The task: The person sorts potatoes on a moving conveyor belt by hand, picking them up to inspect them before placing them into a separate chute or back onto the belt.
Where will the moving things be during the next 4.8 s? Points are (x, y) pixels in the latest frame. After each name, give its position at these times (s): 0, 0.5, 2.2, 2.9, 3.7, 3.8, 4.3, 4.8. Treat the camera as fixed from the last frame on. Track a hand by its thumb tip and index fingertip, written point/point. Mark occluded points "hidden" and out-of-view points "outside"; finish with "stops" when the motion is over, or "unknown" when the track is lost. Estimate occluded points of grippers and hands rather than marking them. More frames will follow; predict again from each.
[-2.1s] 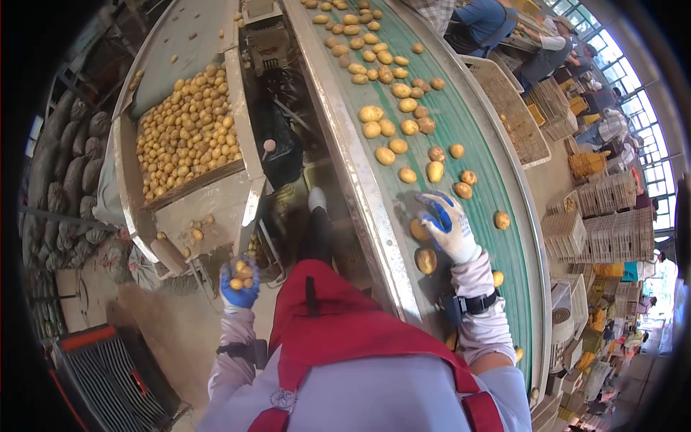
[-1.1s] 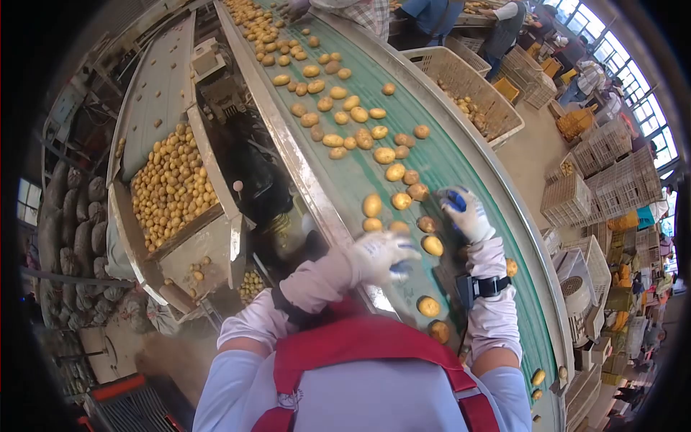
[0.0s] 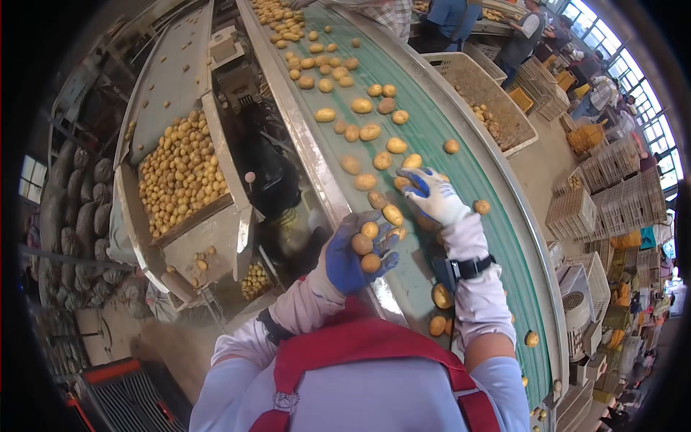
handful of small yellow potatoes: (366, 245) (350, 248) hidden hidden hidden hidden hidden hidden
handful of small yellow potatoes: hidden hidden (414, 148) (407, 161) (398, 179) (371, 196) (372, 252) (381, 245)
left hand: (349, 218)/(378, 212) (325, 224)/(366, 216) (238, 294)/(246, 293) (372, 161)/(378, 140) (399, 181)/(408, 171) (374, 189)/(382, 182) (376, 235)/(400, 217) (363, 222)/(394, 215)
right hand: (405, 200)/(399, 180) (366, 203)/(353, 173) (411, 130)/(400, 126) (413, 177)/(410, 167) (452, 163)/(450, 148) (447, 163)/(445, 155) (460, 214)/(458, 199) (449, 209)/(449, 190)

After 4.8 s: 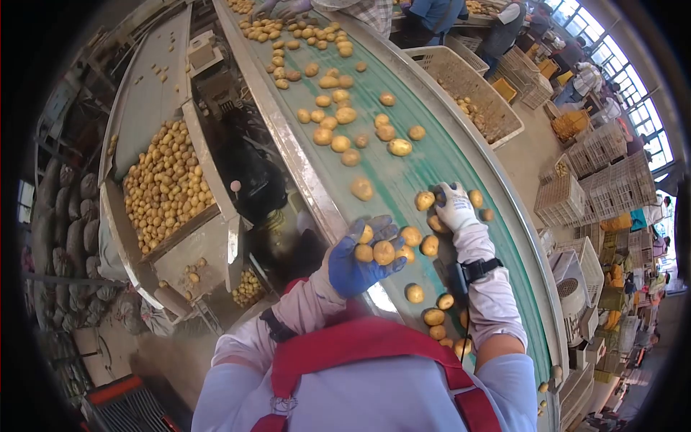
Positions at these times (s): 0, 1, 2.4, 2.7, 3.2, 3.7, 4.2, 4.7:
handful of small yellow potatoes: (374, 248) (254, 295) hidden hidden hidden hidden hidden hidden
handful of small yellow potatoes: hidden hidden hidden hidden (345, 227) (318, 219) (346, 220) (337, 198)
left hand: (354, 227)/(385, 217) (229, 289)/(250, 274) (345, 209)/(363, 189) (340, 214)/(354, 193) (336, 203)/(365, 213) (305, 197)/(336, 196) (320, 191)/(352, 190) (319, 179)/(348, 174)
right hand: (438, 206)/(438, 187) (406, 173)/(394, 166) (538, 320)/(543, 315) (508, 270)/(516, 263) (386, 208)/(381, 181) (364, 224)/(364, 198) (420, 201)/(420, 179) (427, 183)/(430, 164)

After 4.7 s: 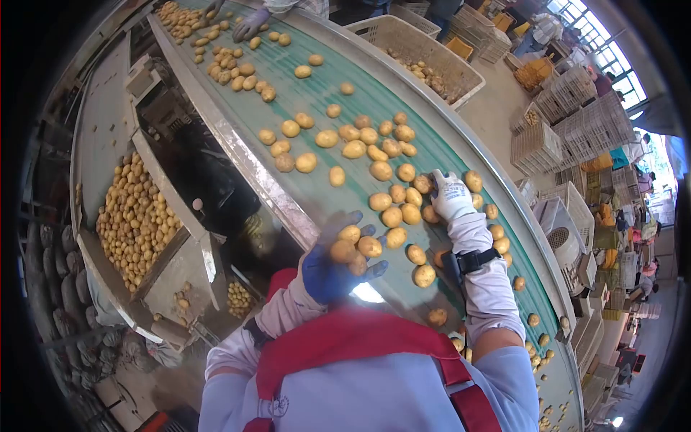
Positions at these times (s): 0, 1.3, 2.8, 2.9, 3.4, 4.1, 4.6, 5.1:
handful of small yellow potatoes: (354, 248) (201, 327) hidden hidden hidden hidden hidden hidden
handful of small yellow potatoes: hidden hidden (293, 204) (303, 200) (354, 182) (413, 163) (358, 165) (299, 170)
left hand: (329, 231)/(360, 216) (200, 321)/(201, 321) (286, 181)/(301, 171) (304, 167)/(306, 156) (342, 203)/(346, 197) (319, 185)/(331, 176) (294, 160)/(315, 144) (287, 159)/(303, 141)
right hand: (434, 196)/(434, 174) (219, 305)/(191, 301) (330, 169)/(324, 149) (335, 176)/(331, 158) (350, 179)/(344, 158) (413, 167)/(401, 150) (312, 190)/(302, 156) (355, 173)/(346, 156)

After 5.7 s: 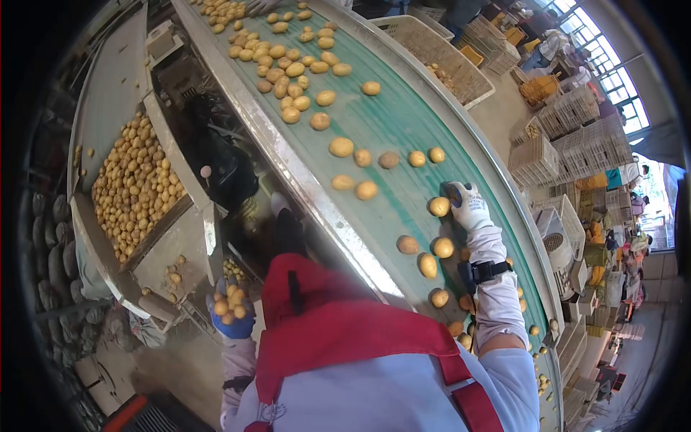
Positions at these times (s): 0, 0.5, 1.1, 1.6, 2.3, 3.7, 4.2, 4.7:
handful of small yellow potatoes: hidden (465, 192) (471, 222) (417, 224) (355, 181) (353, 218) (369, 214) (231, 307)
left hand: (210, 298)/(221, 280) (224, 293)/(236, 286) (418, 231)/(426, 217) (407, 194)/(431, 196) (343, 170)/(356, 148) (346, 196)/(376, 190) (344, 194)/(377, 184) (210, 302)/(228, 288)
right hand: (453, 203)/(452, 183) (460, 202)/(463, 185) (471, 222)/(466, 207) (435, 238)/(432, 199) (411, 282)/(400, 265) (464, 203)/(464, 188) (431, 247)/(431, 216) (472, 229)/(457, 222)

